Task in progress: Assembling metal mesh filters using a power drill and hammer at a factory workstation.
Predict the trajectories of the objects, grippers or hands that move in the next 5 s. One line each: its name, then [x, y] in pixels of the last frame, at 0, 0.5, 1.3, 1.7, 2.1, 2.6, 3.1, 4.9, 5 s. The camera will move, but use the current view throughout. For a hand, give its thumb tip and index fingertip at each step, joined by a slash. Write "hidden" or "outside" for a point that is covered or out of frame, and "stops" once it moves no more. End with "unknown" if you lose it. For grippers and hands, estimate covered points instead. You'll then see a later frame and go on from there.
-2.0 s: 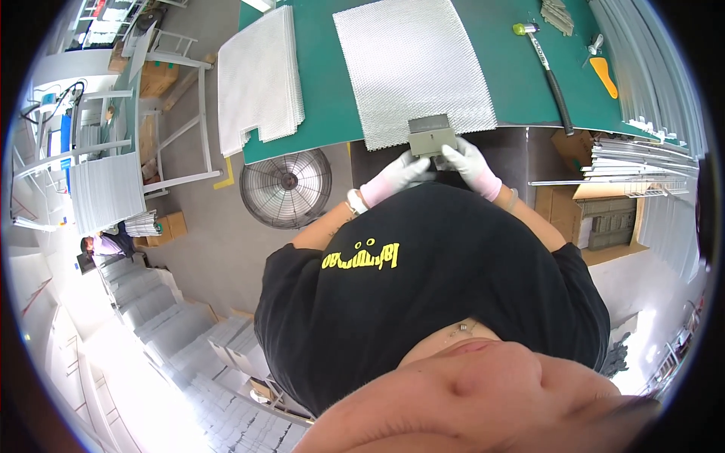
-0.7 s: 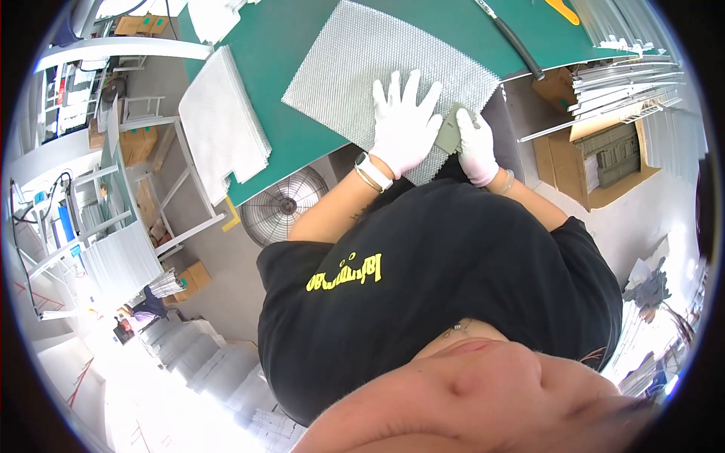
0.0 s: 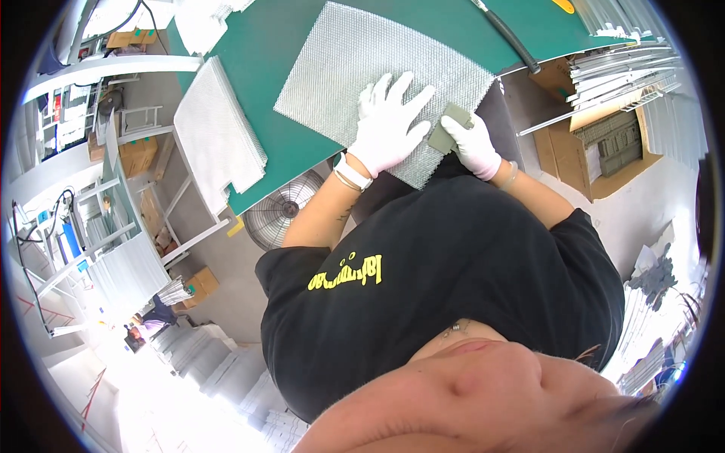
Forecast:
silver metal mesh sheet: [381, 87] [380, 86] [356, 33] [356, 33] [356, 33] [356, 33] [356, 33] [332, 31] [325, 32]
gray plastic latch handle: [449, 127] [443, 124] [393, 71] [393, 71] [393, 71] [393, 71] [393, 71] [356, 77] [351, 79]
aluminum frame strip: [583, 110] [583, 110] [590, 103] [515, 94] [620, 172] [480, 105] [464, 115] [471, 112] [469, 113]
left hand: [425, 124]/[432, 89] [426, 123]/[433, 88] [466, 154]/[469, 140] [331, 127]/[357, 109] [231, 174]/[277, 143] [386, 144]/[341, 115] [405, 91]/[425, 79] [284, 114]/[274, 104] [304, 112]/[287, 97]
right hand: [443, 120]/[438, 118] [444, 107]/[436, 110] [532, 109]/[528, 104] [550, 85]/[543, 82] unknown

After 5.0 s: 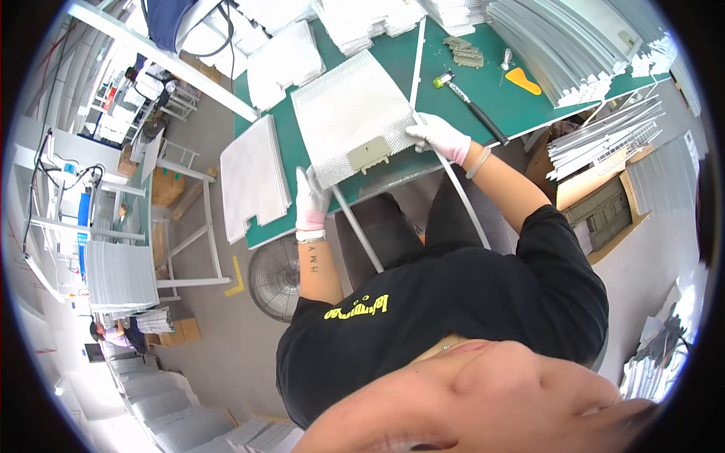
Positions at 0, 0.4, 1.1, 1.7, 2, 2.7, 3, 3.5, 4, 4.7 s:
silver metal mesh sheet: [356, 116] [358, 93] [259, 43] [315, 30] [328, 53] [348, 93] [357, 103] [370, 110] [362, 107] [359, 102]
gray plastic latch handle: [368, 153] [379, 148] [302, 111] [345, 89] [367, 123] [366, 134] [375, 143] [382, 151] [372, 147] [358, 145]
aluminum frame strip: [450, 172] [461, 165] [416, 118] [427, 103] [435, 87] [428, 97] [442, 87] [443, 89] [437, 87] [426, 84]
left hand: [328, 177]/[317, 162] [325, 172]/[313, 157] [233, 163]/[225, 149] [299, 127]/[294, 128] [324, 151]/[315, 132] [311, 138]/[306, 135] [323, 158]/[313, 146] [333, 156]/[323, 143] [332, 151]/[318, 137] [285, 122]/[281, 111]
right hand: [405, 129]/[407, 129] [429, 125]/[426, 122] [377, 65]/[364, 39] [411, 63]/[420, 66] [421, 94]/[414, 79] [419, 78]/[418, 74] [428, 97]/[423, 83] [427, 104]/[422, 96] [423, 40]/[422, 35] [432, 35]/[429, 26]

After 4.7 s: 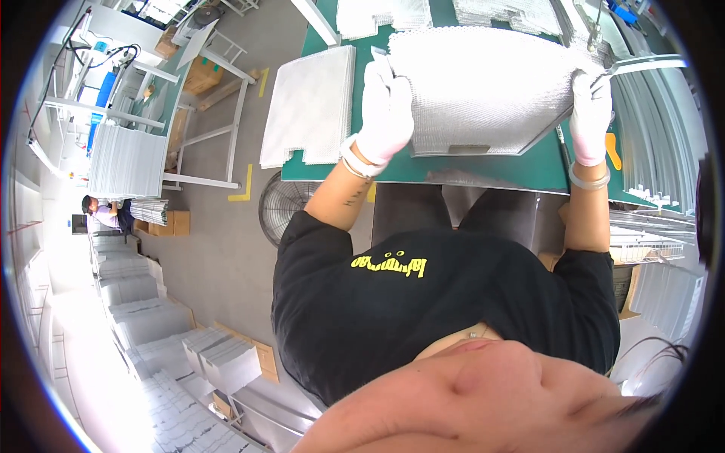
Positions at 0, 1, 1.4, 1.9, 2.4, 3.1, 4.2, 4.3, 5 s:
gray plastic latch handle: [469, 148] [465, 144] [465, 142] [464, 140] [464, 138] stops
left hand: [394, 78]/[395, 63] [412, 118]/[404, 97] [420, 116]/[412, 100] [404, 97]/[405, 80] [399, 76]/[393, 58] [386, 42]/[388, 34] [389, 82]/[380, 53] [390, 82]/[382, 53] [370, 34]/[369, 24]
right hand: [575, 72]/[574, 59] [589, 89]/[586, 75] [590, 79]/[587, 65] [583, 62]/[581, 49] [585, 78]/[580, 66] [580, 92]/[577, 84] [579, 95]/[578, 83] [578, 94]/[578, 81] [570, 90]/[567, 80]

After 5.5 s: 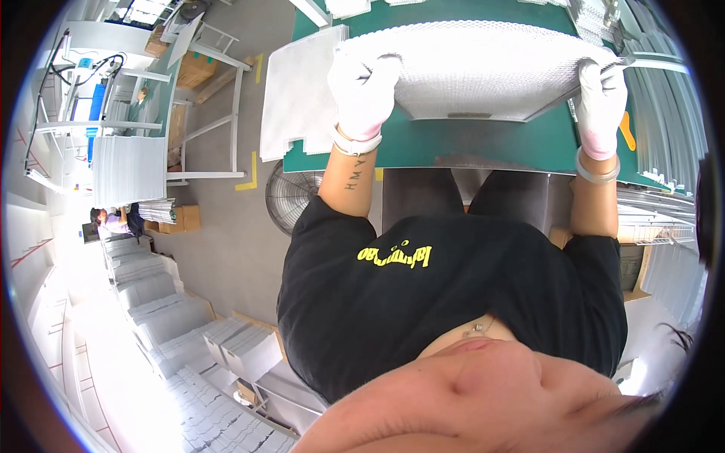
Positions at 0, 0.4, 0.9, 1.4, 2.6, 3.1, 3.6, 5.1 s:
silver metal mesh sheet: [476, 74] [486, 142] [486, 196] [496, 185] [489, 195] [491, 191] [491, 190] [494, 184]
gray plastic latch handle: [469, 116] [466, 111] [469, 121] [476, 111] [454, 124] hidden hidden [467, 114]
aluminum frame strip: [558, 102] [550, 118] [559, 167] [565, 149] [569, 178] [576, 175] [572, 169] [568, 155]
yellow plastic scraper: [628, 130] [628, 130] [628, 130] [628, 130] [437, 114] [419, 126] [422, 113] [481, 100]
left hand: [388, 57]/[385, 60] [405, 170]/[417, 154] [414, 140]/[437, 124] [406, 229]/[452, 210] [434, 236]/[459, 228] [434, 233]/[461, 225] stops
right hand: [584, 60]/[578, 46] [591, 148]/[589, 128] [568, 245]/[571, 224] [573, 195]/[575, 173] [454, 116]/[458, 112] [447, 132]/[448, 127] [445, 112]/[442, 105] [495, 91]/[491, 85]

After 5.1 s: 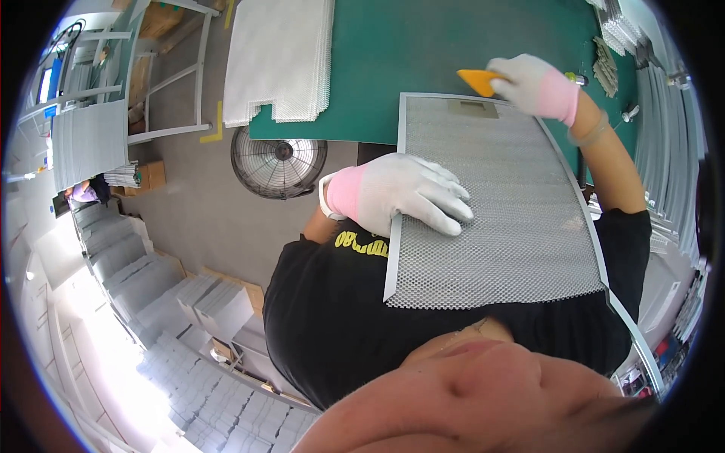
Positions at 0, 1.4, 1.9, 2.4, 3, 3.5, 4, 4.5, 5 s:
silver metal mesh sheet: [489, 195] [514, 83] [508, 84] [512, 95] [504, 72] [509, 84] [500, 80] [489, 85] [502, 66]
gray plastic latch handle: [472, 109] [500, 137] [497, 140] [498, 150] [482, 133] [484, 145] [477, 138] [471, 138] [474, 125]
aluminum frame strip: [575, 185] [606, 130] [595, 131] [600, 148] [589, 138] [600, 150] [590, 148] [581, 151] [603, 118]
yellow plastic scraper: [481, 82] [600, 147] stops
left hand: [416, 233]/[450, 234] [373, 16]/outside [361, 15]/[352, 12] [390, 7]/outside outside outside outside [373, 3]/outside outside
right hand: [501, 78]/[496, 68] [642, 106]/[655, 53] [639, 97]/[624, 57] [602, 93]/[573, 26] [569, 37]/outside [562, 44]/outside [549, 40]/outside [521, 41]/outside [652, 85]/[654, 63]

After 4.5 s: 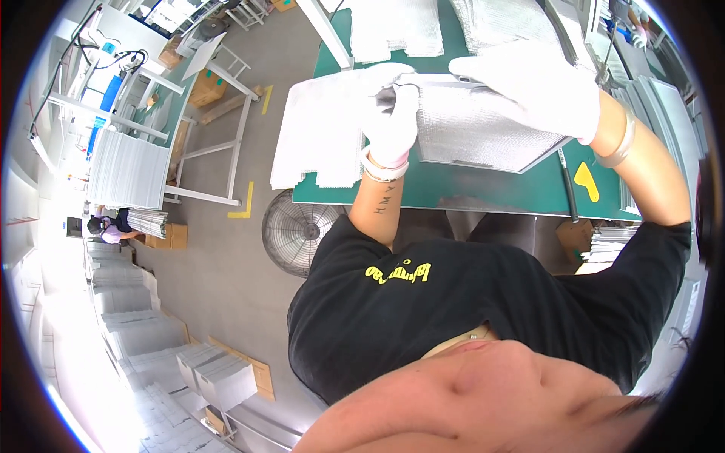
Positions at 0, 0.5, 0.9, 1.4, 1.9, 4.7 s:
silver metal mesh sheet: [478, 127] [487, 118] [480, 119] [454, 98] [453, 101] [461, 96]
gray plastic latch handle: [472, 164] [475, 163] [440, 131] [397, 97] [397, 98] [400, 80]
aluminum frame strip: [546, 153] [561, 132] [505, 145] [488, 148] [494, 149] [453, 124]
black-handled hammer: [565, 173] [565, 173] [565, 161] [584, 179] [551, 163] [571, 164]
power drill: hidden hidden [624, 10] hidden hidden [579, 65]
left hand: [408, 83]/[399, 67] [405, 75]/[395, 57] [542, 104]/[559, 95] [525, 96]/[521, 91] [523, 104]/[515, 102] [554, 112]/[546, 113]
right hand: [491, 93]/[464, 68] [594, 94]/[592, 76] [563, 176]/[570, 157] [575, 180]/[571, 163] [544, 170]/[536, 157] unknown

